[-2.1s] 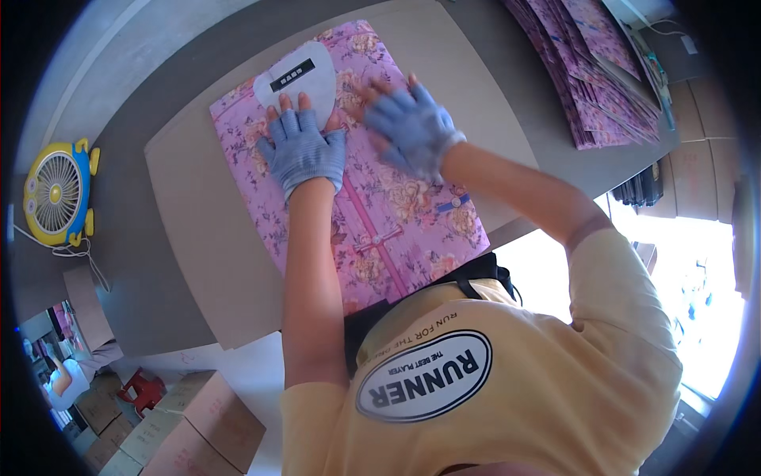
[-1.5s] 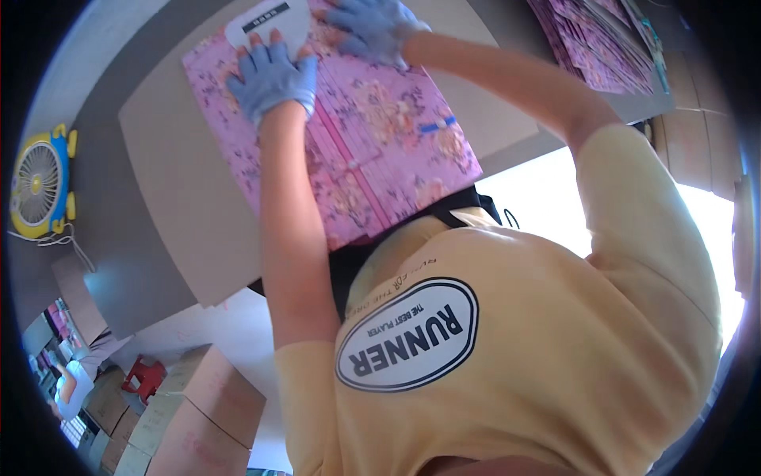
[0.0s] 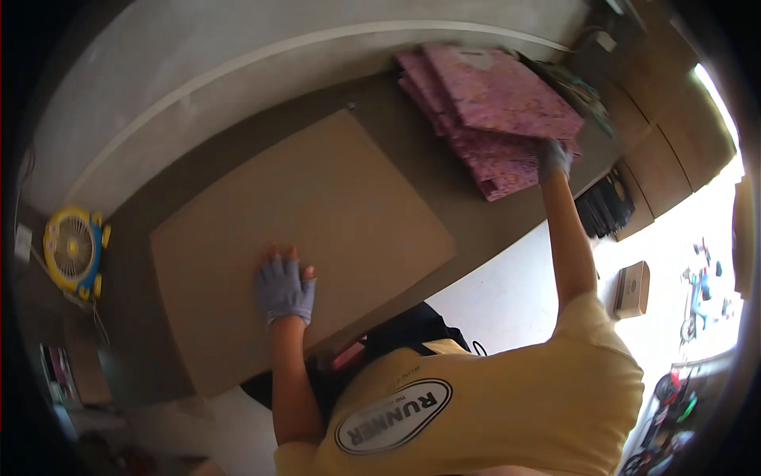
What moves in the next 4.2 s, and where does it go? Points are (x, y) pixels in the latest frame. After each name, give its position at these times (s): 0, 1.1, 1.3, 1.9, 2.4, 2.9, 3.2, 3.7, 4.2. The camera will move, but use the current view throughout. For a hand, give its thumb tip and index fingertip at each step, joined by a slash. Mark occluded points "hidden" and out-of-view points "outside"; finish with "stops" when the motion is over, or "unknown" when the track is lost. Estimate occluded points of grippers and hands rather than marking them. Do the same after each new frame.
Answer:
pink floral paper shirt: (303, 236) (302, 246) (308, 243) (327, 237) (329, 241) (337, 244) (346, 238) (324, 257) (331, 268)
left hand: (310, 269)/(290, 248) (215, 313)/(201, 314) (207, 303)/(194, 306) (281, 200)/(251, 189) (291, 221)/(265, 207) (290, 208)/(259, 205) (293, 206)/(265, 199) (291, 207)/(267, 195) (290, 204)/(274, 185)
right hand: (549, 135)/(548, 131) (444, 149)/(446, 146) (441, 149)/(442, 150) (440, 156)/(442, 155) (442, 157)/(444, 154) (446, 149)/(451, 143) (450, 151)/(455, 146) (425, 167)/(402, 146) (323, 258)/(321, 232)

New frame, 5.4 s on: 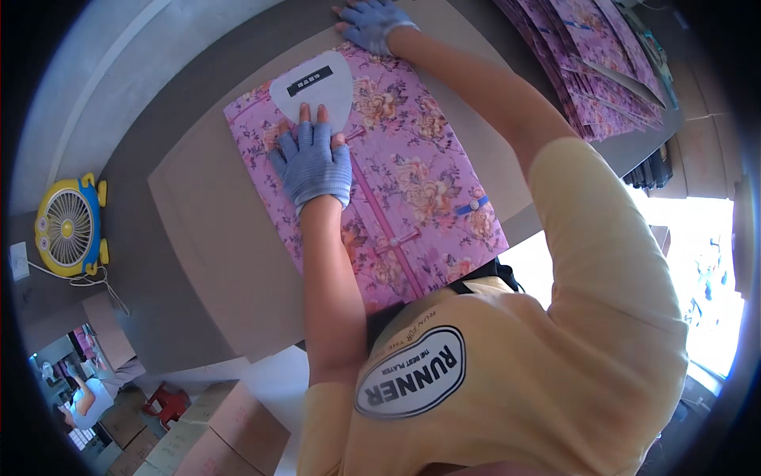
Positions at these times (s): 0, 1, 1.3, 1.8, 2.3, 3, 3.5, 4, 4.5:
pink floral paper shirt: (366, 176) (368, 178) (369, 178) (370, 178) (376, 187) (370, 168) (563, 29) (592, 32) (583, 19)
pink floral paper shirt: hidden hidden hidden hidden hidden hidden (361, 149) (361, 149) (347, 156)
left hand: (336, 136)/(319, 106) (345, 129)/(325, 103) (341, 129)/(324, 103) (359, 125)/(334, 102) (386, 121)/(354, 100) (376, 136)/(341, 111) (305, 167)/(276, 139) (421, 232)/(408, 200) (267, 264)/(251, 262)
right hand: (343, 35)/(339, 14) (414, 140)/(403, 99) (359, 70)/(355, 42) (341, 156)/(329, 133) (201, 121)/(198, 102) (461, 125)/(469, 91) (633, 60)/(638, 40) (580, 34)/(578, 26) (507, 56)/(512, 50)

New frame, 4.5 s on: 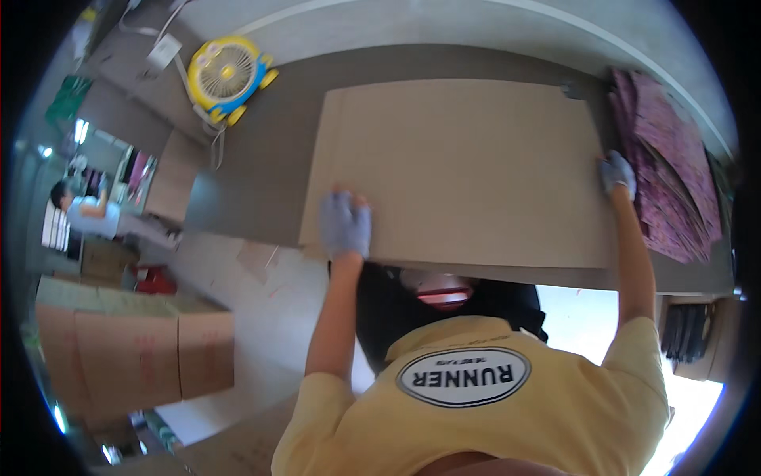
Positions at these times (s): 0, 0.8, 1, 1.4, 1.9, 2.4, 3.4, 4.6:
pink floral paper shirt: (458, 173) (471, 180) (464, 190) (468, 192) (490, 186) (487, 194) (476, 202) (468, 192)
left hand: (361, 199)/(349, 193) (464, 148)/(445, 118) (463, 158)/(444, 137) (442, 136)/(427, 129) (460, 135)/(439, 115) (453, 128)/(439, 113) (470, 140)/(464, 116) (466, 150)/(458, 124)
right hand: (602, 158)/(608, 156) (590, 157)/(597, 162) (591, 158)/(598, 162) (594, 160)/(598, 164) (608, 155)/(607, 160) (494, 130)/(502, 101) (500, 216)/(506, 181) (506, 218)/(510, 177)

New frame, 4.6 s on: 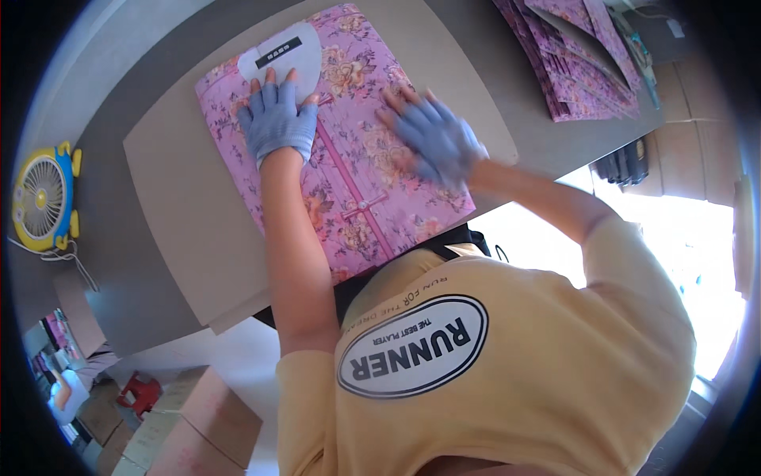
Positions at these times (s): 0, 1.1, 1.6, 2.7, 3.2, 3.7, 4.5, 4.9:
pink floral paper shirt: (335, 149) (315, 198) (297, 205) (612, 29) outside stops
pink floral paper shirt: hidden hidden hidden (307, 104) (307, 104) (315, 103) (272, 137) (283, 142)
left hand: (312, 98)/(289, 70) (417, 193)/(378, 159) (415, 197)/(385, 163) (387, 200)/(377, 164) (398, 202)/(388, 176) (419, 199)/(410, 178) (163, 201)/(134, 212) (144, 164)/(130, 153)
right hand: (396, 160)/(383, 109) (189, 130)/(177, 97) (313, 368)/(315, 370) (602, 60)/(595, 61) (459, 26)/(468, 16) (452, 9)/outside (444, 2)/(446, 2) (434, 8)/(438, 1)

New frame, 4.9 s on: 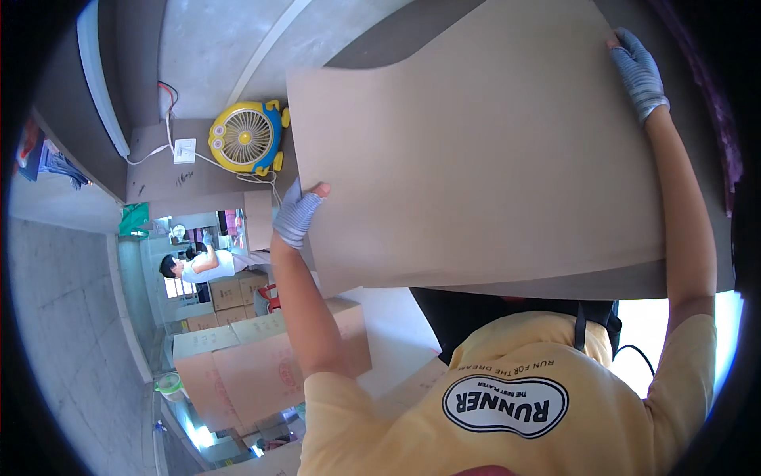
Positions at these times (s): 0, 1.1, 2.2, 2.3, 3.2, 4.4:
pink floral paper shirt: (482, 161) (499, 148) (545, 107) (539, 111) (510, 167) (529, 138)
left hand: (326, 184)/(318, 168) (441, 94)/(408, 86) (466, 120)/(456, 109) (458, 137)/(454, 130) (349, 192)/(366, 171) (437, 142)/(426, 131)
right hand: (608, 44)/(612, 32) (618, 42)/(620, 29) (448, 80)/(456, 62) (440, 77)/(455, 60) (426, 202)/(406, 195) (442, 63)/(436, 62)

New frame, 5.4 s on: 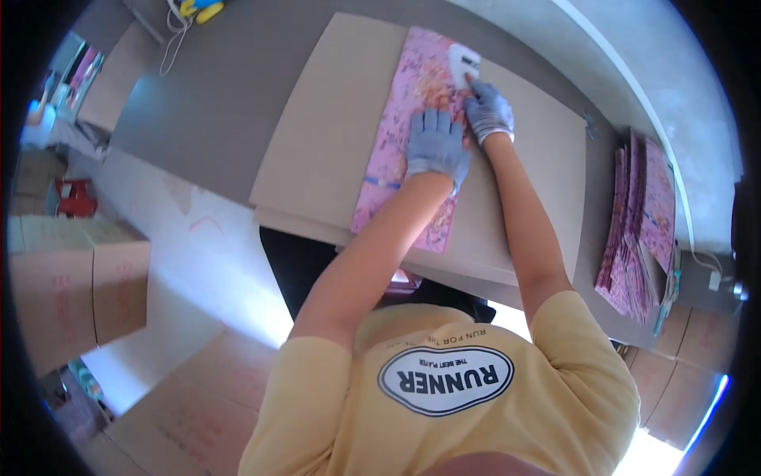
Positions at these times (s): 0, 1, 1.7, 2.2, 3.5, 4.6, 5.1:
pink floral paper shirt: (446, 155) (465, 160) (466, 154) (455, 153) (464, 170) (457, 195) (456, 192)
left hand: (466, 140)/(458, 111) (479, 158)/(472, 129) (450, 256)/(450, 223) (439, 274)/(442, 259) (449, 117)/(449, 92) (464, 78)/(454, 65) (482, 120)/(476, 84)
right hand: (466, 93)/(470, 77) (340, 75)/(338, 44) (340, 68)/(346, 52) (376, 5)/outside (571, 207)/(588, 197) (453, 181)/(476, 155) (462, 201)/(477, 170)

